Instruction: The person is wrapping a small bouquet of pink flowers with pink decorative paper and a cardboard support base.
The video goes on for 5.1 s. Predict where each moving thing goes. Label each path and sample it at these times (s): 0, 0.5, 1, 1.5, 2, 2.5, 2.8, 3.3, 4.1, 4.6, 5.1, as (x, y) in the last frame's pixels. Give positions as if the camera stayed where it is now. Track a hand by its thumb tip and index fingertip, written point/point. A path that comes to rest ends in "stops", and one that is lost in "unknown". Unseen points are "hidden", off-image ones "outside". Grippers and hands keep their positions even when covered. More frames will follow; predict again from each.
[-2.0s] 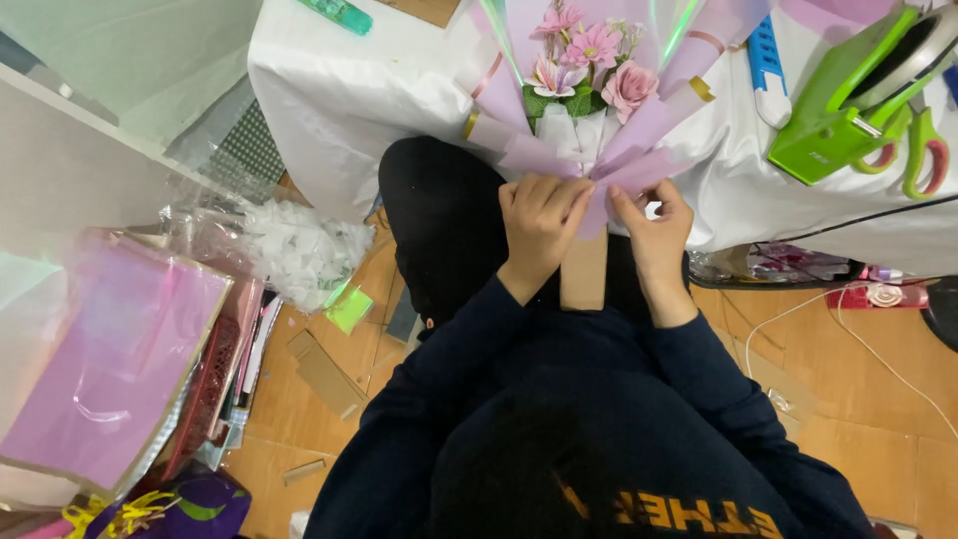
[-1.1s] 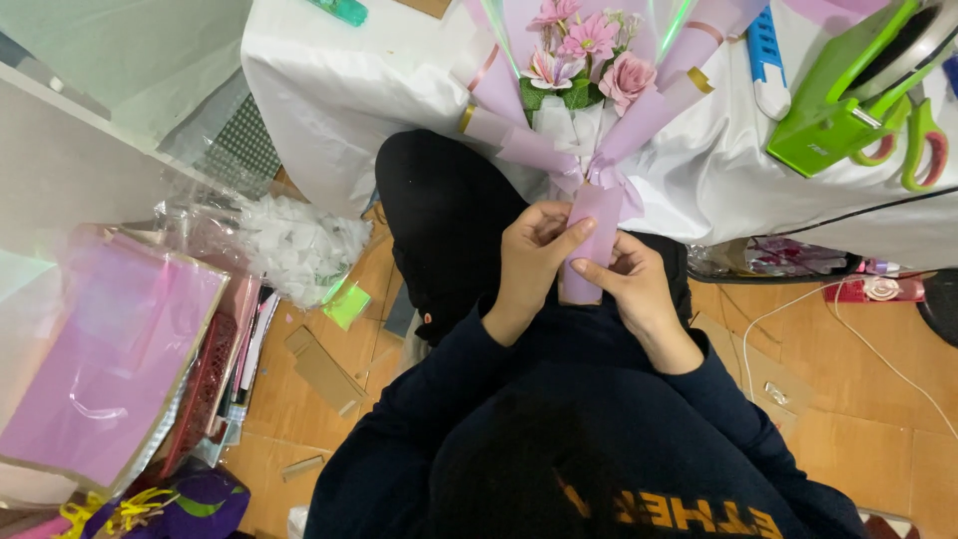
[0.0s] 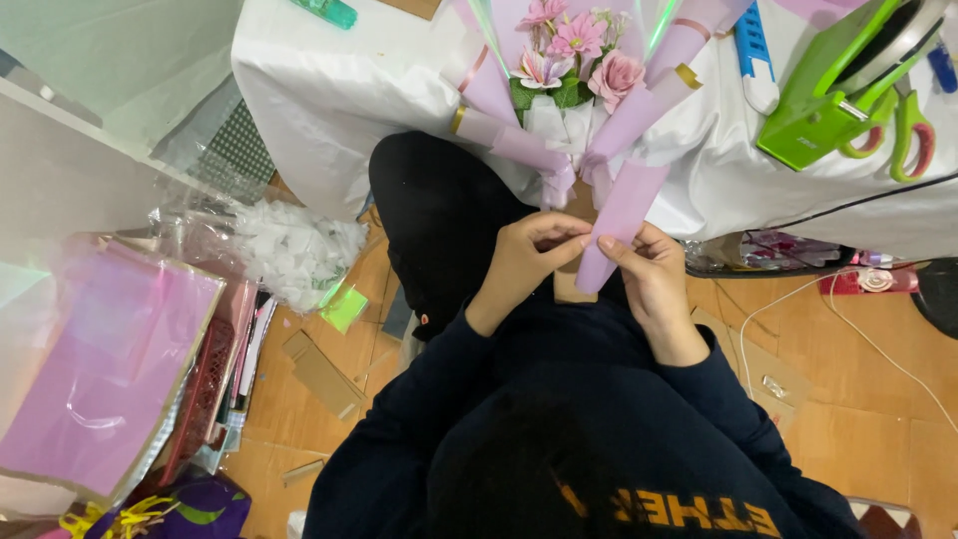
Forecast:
folded pink paper strip: (620, 222) (618, 238) (618, 238) (620, 234) (622, 232) (637, 222) (639, 232) (645, 227) (637, 230) (627, 229) (631, 244)

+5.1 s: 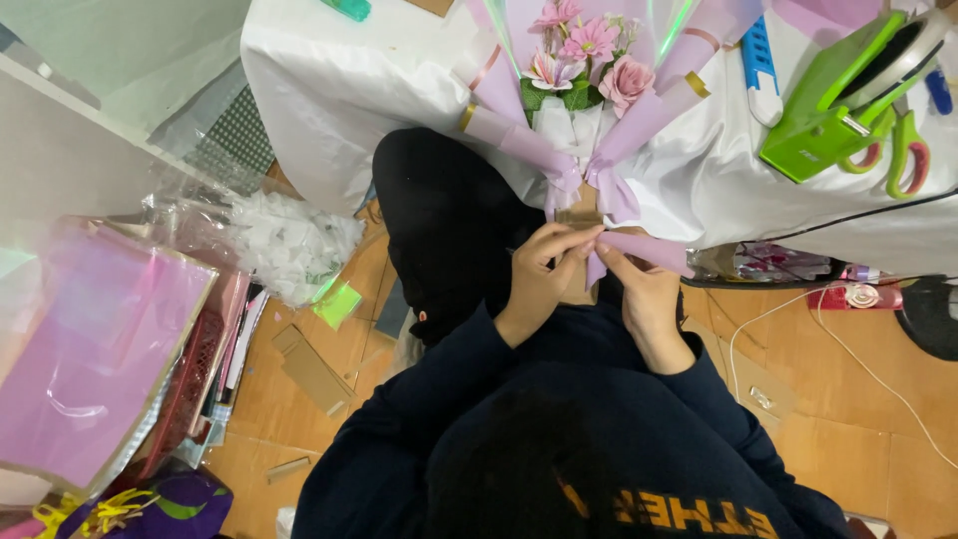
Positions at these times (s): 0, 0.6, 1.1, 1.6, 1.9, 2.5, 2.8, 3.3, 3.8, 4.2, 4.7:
pink flower bouquet with cardboard base: (581, 103) (581, 104) (579, 105) (578, 106) (580, 108) (585, 111) (586, 112) (588, 116) (605, 129) (567, 76) outside
folded pink paper strip: (638, 250) (550, 225) (548, 217) (549, 212) (552, 208) (560, 202) (564, 199) (595, 191) (660, 191) (784, 90) outside
left hand: (594, 241)/(599, 225) (550, 182)/(542, 173) (545, 171)/(538, 168) (544, 172)/(543, 173) (545, 168)/(543, 168) (557, 171)/(555, 170) (559, 170)/(557, 167) (566, 187)/(553, 165) (565, 192)/(551, 180) (542, 152)/(531, 143) (584, 82)/(561, 57)
right hand: (592, 245)/(600, 238) (578, 214)/(574, 217) (572, 209)/(569, 211) (572, 210)/(570, 210) (570, 210)/(572, 210) (570, 209)/(574, 209) (572, 209)/(578, 211) (580, 210)/(590, 206) (618, 212)/(620, 211) (722, 126)/(739, 117) outside

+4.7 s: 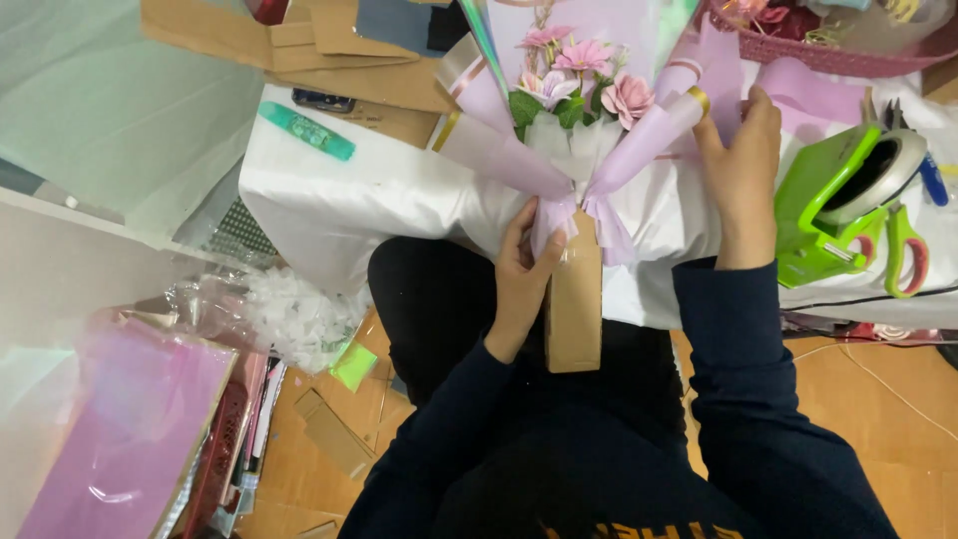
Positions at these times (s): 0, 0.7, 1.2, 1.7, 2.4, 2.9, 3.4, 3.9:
pink flower bouquet with cardboard base: (578, 132) (613, 118) (632, 122) (624, 121) (639, 142) (660, 227) (677, 270) (693, 276)
piece of clear tape: hidden hidden (863, 234) (840, 258) (807, 269) (662, 345) (629, 369) (629, 350)
left hand: (559, 235)/(537, 199) (592, 224)/(565, 192) (607, 217)/(582, 185) (605, 218)/(580, 185) (614, 259)/(583, 209) (621, 327)/(586, 292) (622, 368)/(565, 314) (621, 366)/(575, 325)
right hand: (699, 116)/(755, 88) (848, 237)/(847, 249) (872, 237)/(858, 245) (844, 270)/(833, 278) (818, 269)/(807, 277) (674, 340)/(682, 340) (631, 364)/(643, 363) (639, 347)/(670, 382)

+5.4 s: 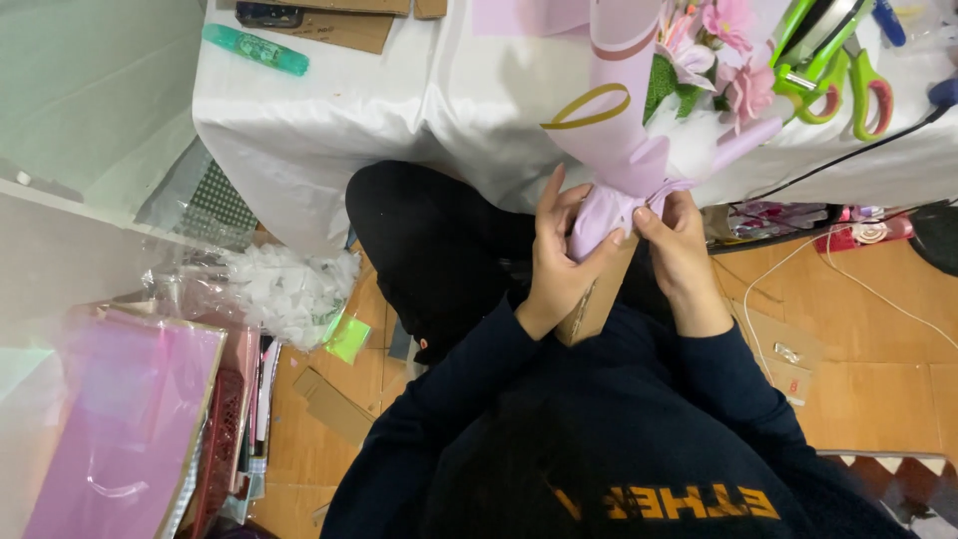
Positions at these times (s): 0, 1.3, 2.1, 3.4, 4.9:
pink flower bouquet with cardboard base: (659, 120) (578, 101) (519, 117) (569, 39) (532, 3)
left hand: (620, 236)/(552, 169) (515, 194)/(506, 170) (473, 188)/(474, 179) (530, 187)/(496, 145) (546, 92)/(466, 58)
right hand: (628, 205)/(647, 177) (558, 205)/(569, 188) (512, 218)/(531, 192) (550, 142)/(571, 115) (656, 2)/outside

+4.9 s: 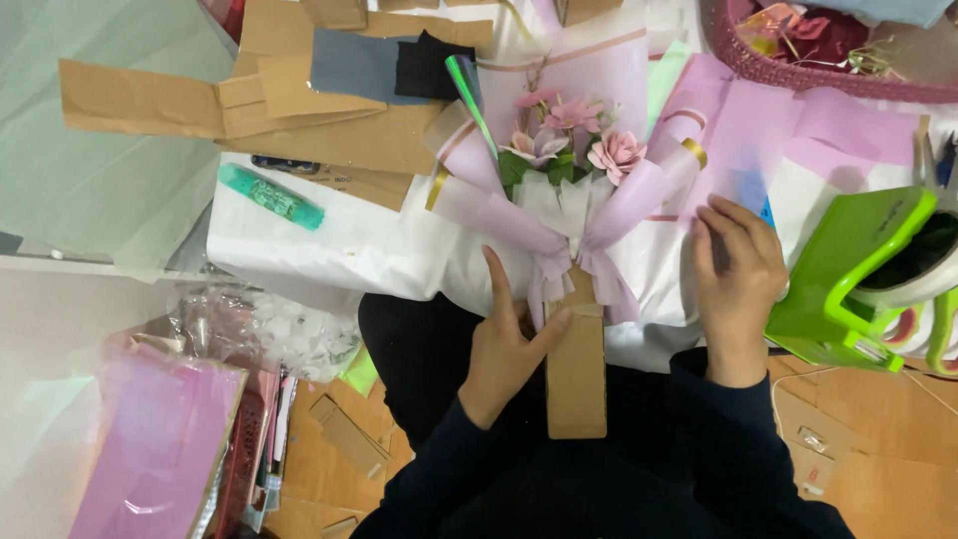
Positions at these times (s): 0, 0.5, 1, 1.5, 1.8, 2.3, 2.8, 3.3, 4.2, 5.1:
folded pink paper strip: (744, 147) (780, 185) (534, 316) (602, 357) (591, 364) (604, 384) (612, 375) (597, 355) (601, 318) (679, 303)
left hand: (566, 316)/(484, 249) (540, 335)/(535, 278) (575, 365)/(542, 289) (622, 430)/(580, 314) (581, 365)/(575, 341) (606, 394)/(601, 354) (602, 398)/(605, 352) (574, 359)/(571, 320) (586, 366)/(520, 240) (612, 339)/(565, 249)
right hand: (705, 219)/(702, 211) (778, 296)/(781, 284) (571, 409)/(578, 387) (607, 352)/(619, 327) (604, 347)/(618, 320) (655, 324)/(668, 324) (659, 310)/(668, 314) (665, 330)/(640, 302) (620, 343)/(627, 323) (670, 329)/(691, 297)

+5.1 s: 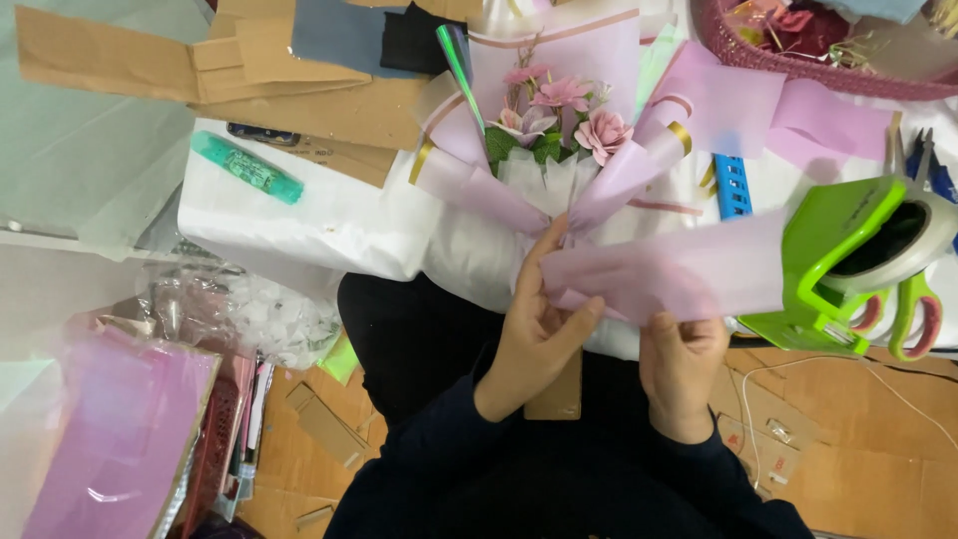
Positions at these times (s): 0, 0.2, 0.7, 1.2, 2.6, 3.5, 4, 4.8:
folded pink paper strip: (666, 274) (647, 286) (667, 268) (709, 232) (584, 276) (613, 326) (606, 372) (593, 350)
left hand: (601, 305)/(557, 215) (586, 309)/(549, 223) (586, 288)/(541, 214) (671, 261)/(644, 193) (511, 293)/(519, 282) (553, 371)/(548, 339) (586, 381)/(574, 326) (567, 312)/(568, 293)
right hand: (656, 304)/(677, 273) (688, 278)/(722, 262) (667, 301)/(711, 240) (708, 242)/(764, 207) (630, 231)/(651, 226) (612, 289)/(623, 286) (605, 340)/(626, 318) (582, 374)/(591, 336)

